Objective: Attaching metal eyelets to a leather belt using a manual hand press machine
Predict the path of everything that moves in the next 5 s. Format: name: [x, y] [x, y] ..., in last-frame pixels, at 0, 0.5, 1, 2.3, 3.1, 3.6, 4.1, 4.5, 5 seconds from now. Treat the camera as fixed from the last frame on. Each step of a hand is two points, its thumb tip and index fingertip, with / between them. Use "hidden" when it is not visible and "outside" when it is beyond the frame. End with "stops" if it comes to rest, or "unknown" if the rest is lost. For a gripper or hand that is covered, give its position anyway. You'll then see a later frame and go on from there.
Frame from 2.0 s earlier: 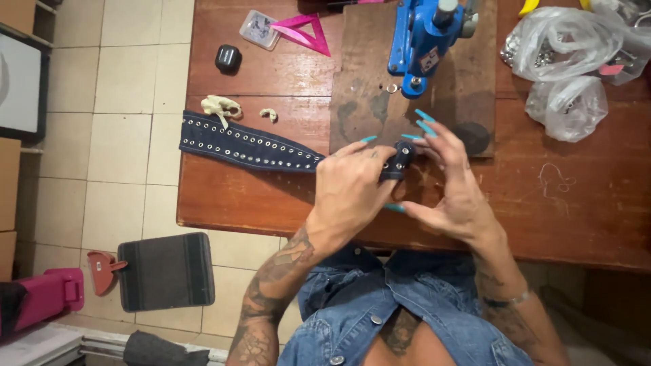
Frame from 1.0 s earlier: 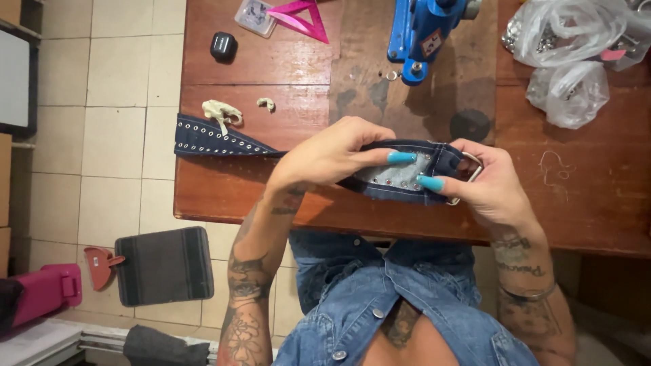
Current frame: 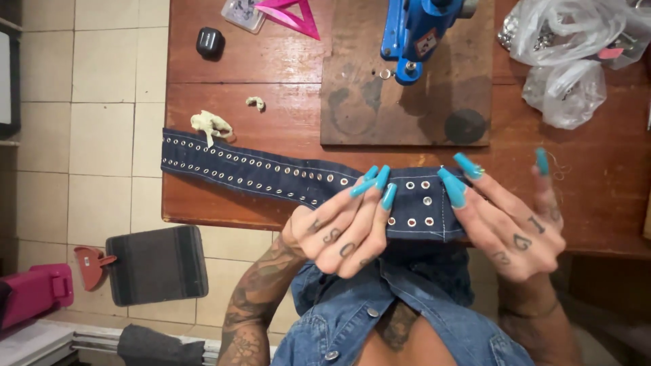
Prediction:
dark denim belt with eyelets: [310, 183] [312, 177] [307, 176] [301, 172] stops
left hand: [383, 205]/[386, 201] [385, 195]/[393, 183] [386, 182]/[393, 171] [377, 224]/[374, 187] [373, 213]/[367, 181] [366, 218]/[359, 188] [366, 219]/[360, 190] [372, 214]/[366, 190] [375, 208]/[372, 187]
right hand: [459, 210]/[450, 201] [466, 186]/[454, 187] [467, 172]/[452, 175] [397, 81]/[417, 62] [429, 88]/[448, 50] [386, 58]/[417, 60] [381, 59]/[415, 61] [407, 61]/[422, 62] [401, 60]/[432, 61]

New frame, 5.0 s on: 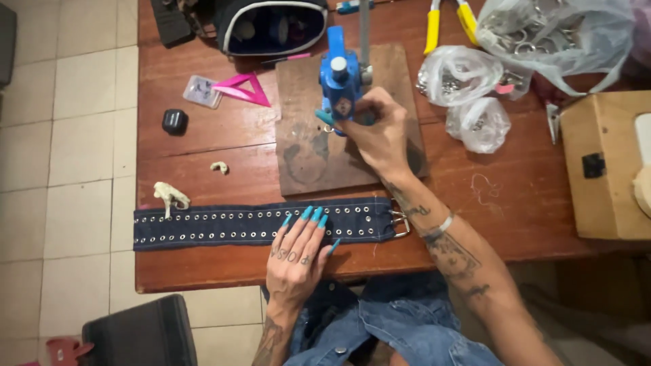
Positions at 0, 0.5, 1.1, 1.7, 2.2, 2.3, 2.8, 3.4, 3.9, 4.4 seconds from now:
right hand: [327, 117]/[352, 115] [325, 124]/[339, 115] [326, 118]/[361, 123] [325, 118]/[348, 118] [314, 118]/[339, 111] [318, 118]/[334, 112] [322, 114]/[343, 118] [330, 116]/[346, 122] [319, 122]/[347, 115] [329, 117]/[349, 125]

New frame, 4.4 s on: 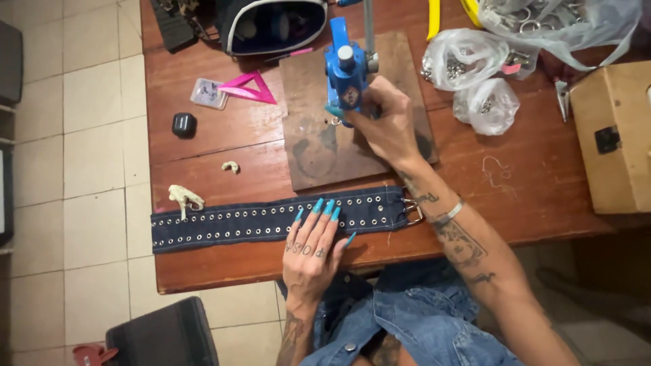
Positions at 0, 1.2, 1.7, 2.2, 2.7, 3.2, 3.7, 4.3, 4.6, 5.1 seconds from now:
right hand: [341, 106]/[361, 113] [546, 96]/[547, 97] [541, 102]/[551, 90] [554, 54]/[526, 42] [567, 28]/[566, 5] [359, 113]/[367, 100] [482, 82]/[485, 60] [553, 52]/[530, 50] [569, 45]/[543, 46] [537, 65]/[525, 44]

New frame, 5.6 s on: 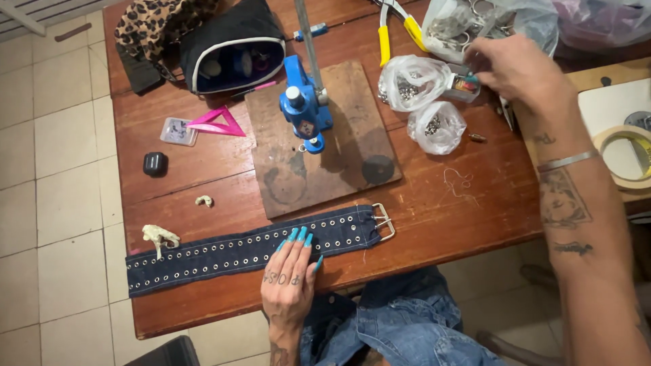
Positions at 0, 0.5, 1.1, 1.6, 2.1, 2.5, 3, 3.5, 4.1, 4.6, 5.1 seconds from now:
right hand: [479, 77]/[469, 62] [472, 75]/[464, 57] [474, 76]/[467, 59] [475, 86]/[465, 58] [490, 82]/[431, 49] [482, 84]/[470, 62] [474, 79]/[471, 54] [498, 78]/[466, 68] [504, 72]/[455, 65] [477, 83]/[463, 73] [473, 92]/[461, 88]

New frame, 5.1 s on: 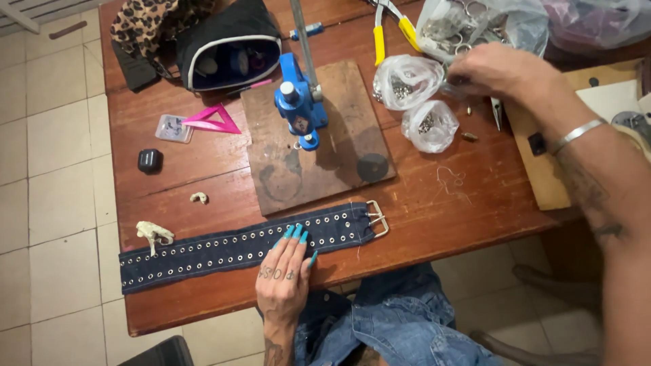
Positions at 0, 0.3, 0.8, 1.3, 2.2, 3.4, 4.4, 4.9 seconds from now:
left hand: [308, 260]/[305, 242] [309, 260]/[306, 242] [310, 258]/[307, 241] [307, 258]/[305, 241] [299, 272]/[292, 256] [266, 149]/[282, 123] [269, 163]/[283, 133] [270, 162]/[284, 134]
right hand: [467, 91]/[454, 88] [472, 80]/[462, 75] [467, 87]/[452, 79] [466, 85]/[463, 79] [309, 145]/[308, 132] [295, 141]/[303, 132] [287, 165]/[285, 118] [303, 167]/[292, 128]

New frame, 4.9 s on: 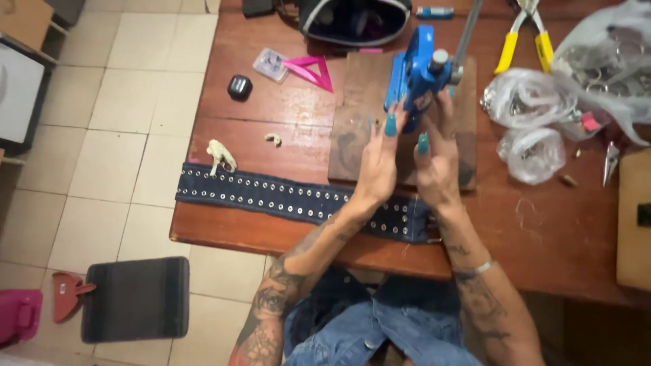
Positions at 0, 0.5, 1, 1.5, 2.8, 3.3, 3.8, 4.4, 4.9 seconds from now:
left hand: [386, 123]/[405, 101] [374, 120]/[403, 97] [371, 116]/[402, 97] [370, 108]/[406, 95] [380, 107]/[408, 93] [378, 105]/[404, 91] [370, 142]/[379, 115] [342, 242]/[343, 223] [375, 230]/[376, 209]
right hand: [423, 140]/[416, 98] [430, 130]/[440, 87] [424, 123]/[437, 77] [435, 127]/[444, 82] [447, 116]/[454, 74] [433, 122]/[446, 79] [531, 124]/[538, 108] [545, 154]/[539, 137] [540, 156]/[539, 148]

